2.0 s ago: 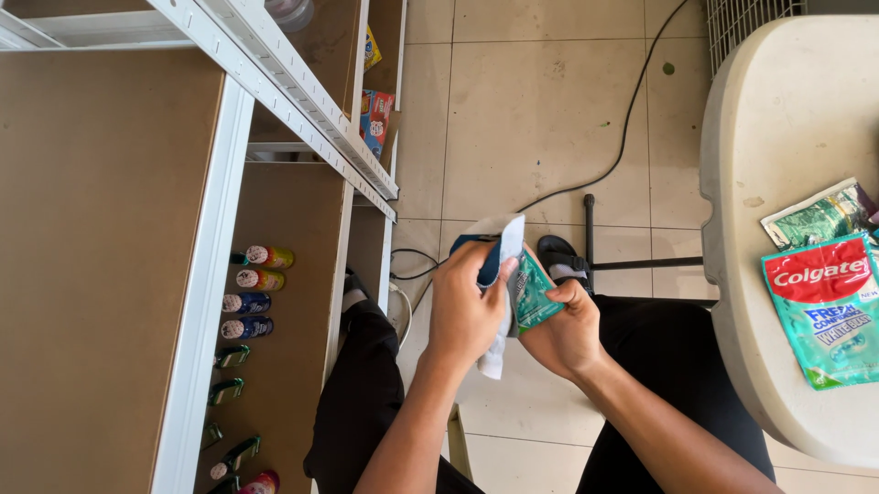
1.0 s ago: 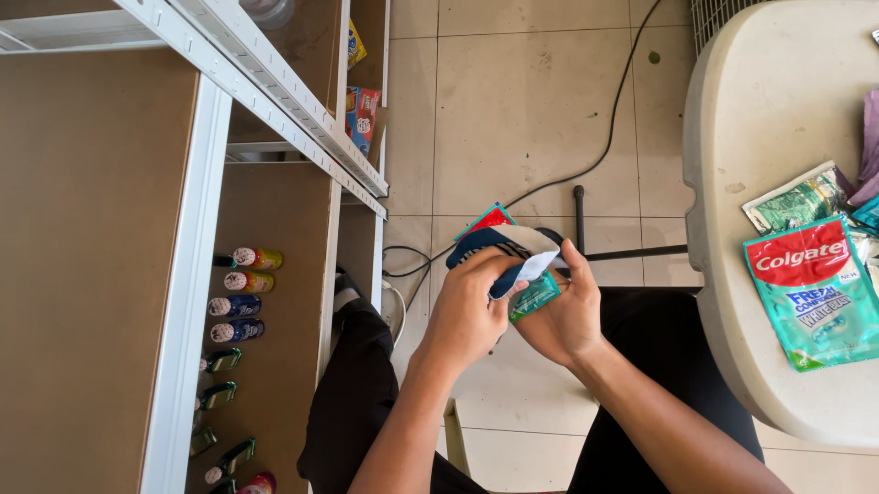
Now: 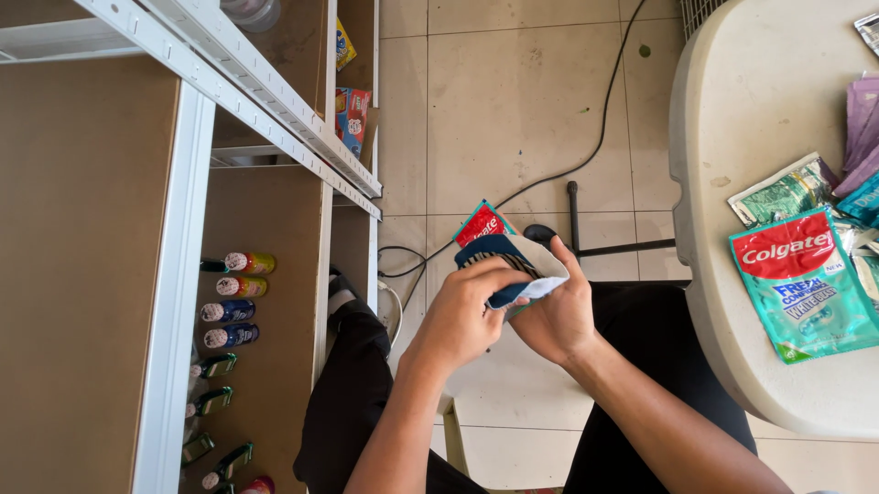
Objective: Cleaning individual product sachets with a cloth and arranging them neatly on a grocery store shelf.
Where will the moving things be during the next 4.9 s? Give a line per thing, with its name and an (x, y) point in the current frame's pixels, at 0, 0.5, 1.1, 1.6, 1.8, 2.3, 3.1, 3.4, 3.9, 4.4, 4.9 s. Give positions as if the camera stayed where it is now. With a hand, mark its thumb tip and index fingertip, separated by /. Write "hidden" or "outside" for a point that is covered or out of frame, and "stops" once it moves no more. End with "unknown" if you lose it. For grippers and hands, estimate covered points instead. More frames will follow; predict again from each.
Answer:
teal and red Colgate sachet: (501, 252) (506, 259) (496, 248) (507, 241) (514, 253) (527, 235) (531, 260) (507, 274) (512, 278) (516, 278) (504, 280)
white and blue striped cloth: (511, 266) (508, 262) (514, 264) (520, 270) (509, 258) (519, 265) (508, 248) (461, 230) (468, 226) (482, 233) (458, 221)
left hand: (527, 288)/(528, 281) (520, 284)/(530, 275) (530, 291)/(541, 284) (531, 296)/(540, 289) (517, 283)/(533, 277) (536, 296)/(547, 286) (514, 269)/(526, 257) (472, 237)/(478, 230) (473, 248)/(494, 236) (485, 251)/(499, 235) (467, 238)/(484, 219)
right hand: (565, 234)/(511, 263) (565, 234)/(507, 255) (560, 242)/(507, 266) (573, 231)/(511, 236) (585, 229)/(506, 247) (583, 233)/(533, 237) (566, 261)/(538, 258) (558, 291)/(509, 268) (556, 292)/(507, 269) (552, 285)/(508, 265) (543, 289)/(496, 272)

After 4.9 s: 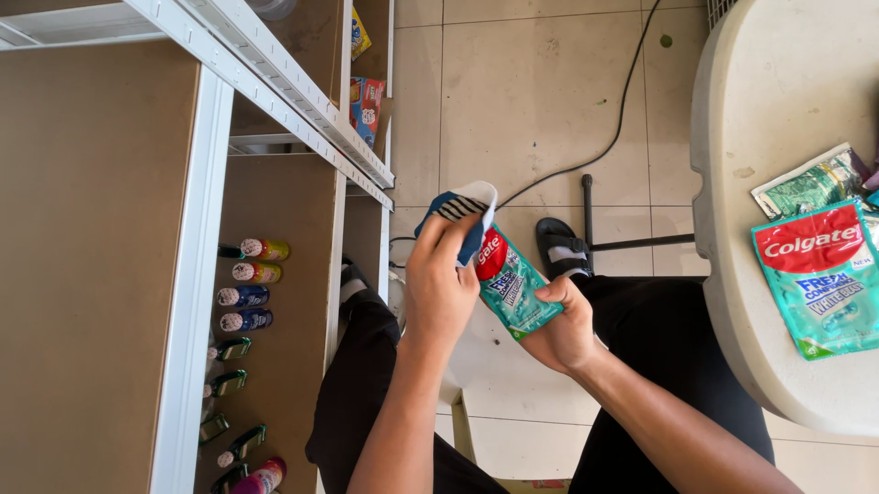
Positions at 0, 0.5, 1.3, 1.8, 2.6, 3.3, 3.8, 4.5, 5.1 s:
teal and red Colgate sachet: (507, 281) (522, 277) (521, 267) (527, 261) (532, 256) (520, 252) (534, 236) (525, 264) (510, 273)
white and blue striped cloth: (460, 222) (491, 242) (482, 274) (491, 267) (521, 256) (532, 263) (540, 269) (472, 225) (468, 215)
left hand: (469, 239)/(486, 221) (499, 269)/(518, 255) (496, 240)/(484, 254) (508, 241)/(486, 247) (546, 270)/(542, 260) (545, 289)/(555, 281) (556, 295)/(563, 286) (489, 231)/(489, 223) (478, 226)/(486, 213)
right hand: (545, 291)/(498, 273) (563, 276)/(516, 259) (546, 294)/(500, 267) (545, 286)/(505, 251) (594, 238)/(521, 238) (596, 224)/(513, 213) (622, 225)/(538, 234) (566, 268)/(520, 245) (543, 277)/(494, 249)

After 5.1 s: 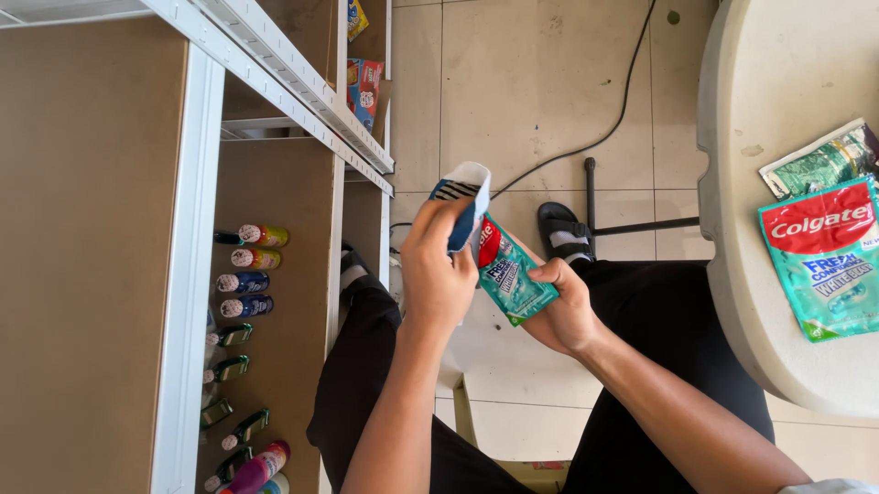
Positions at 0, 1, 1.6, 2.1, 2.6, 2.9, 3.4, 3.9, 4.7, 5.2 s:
teal and red Colgate sachet: (505, 268) (525, 230) (491, 248) (482, 261) (520, 263) (525, 262) (513, 272) stops
white and blue striped cloth: (461, 209) (447, 253) (442, 256) (449, 255) (485, 264) (481, 262) (459, 241) (472, 227) (475, 224) (480, 228)
left hand: (472, 220)/(480, 206) (457, 242)/(450, 229) (470, 234)/(447, 219) (472, 245)/(451, 228) (507, 238)/(492, 239) (494, 238)/(485, 237) (475, 231)/(471, 222) (484, 233)/(486, 221) (491, 247)/(500, 229) (490, 263)/(497, 231)
right hand: (539, 271)/(488, 244) (557, 239)/(528, 196) (514, 273)/(505, 207) (514, 261)/(495, 213) (541, 234)/(494, 223) (551, 235)/(505, 231) (534, 244)/(497, 239) (537, 248)/(501, 235) (564, 228)/(500, 228) (558, 226)/(488, 246)

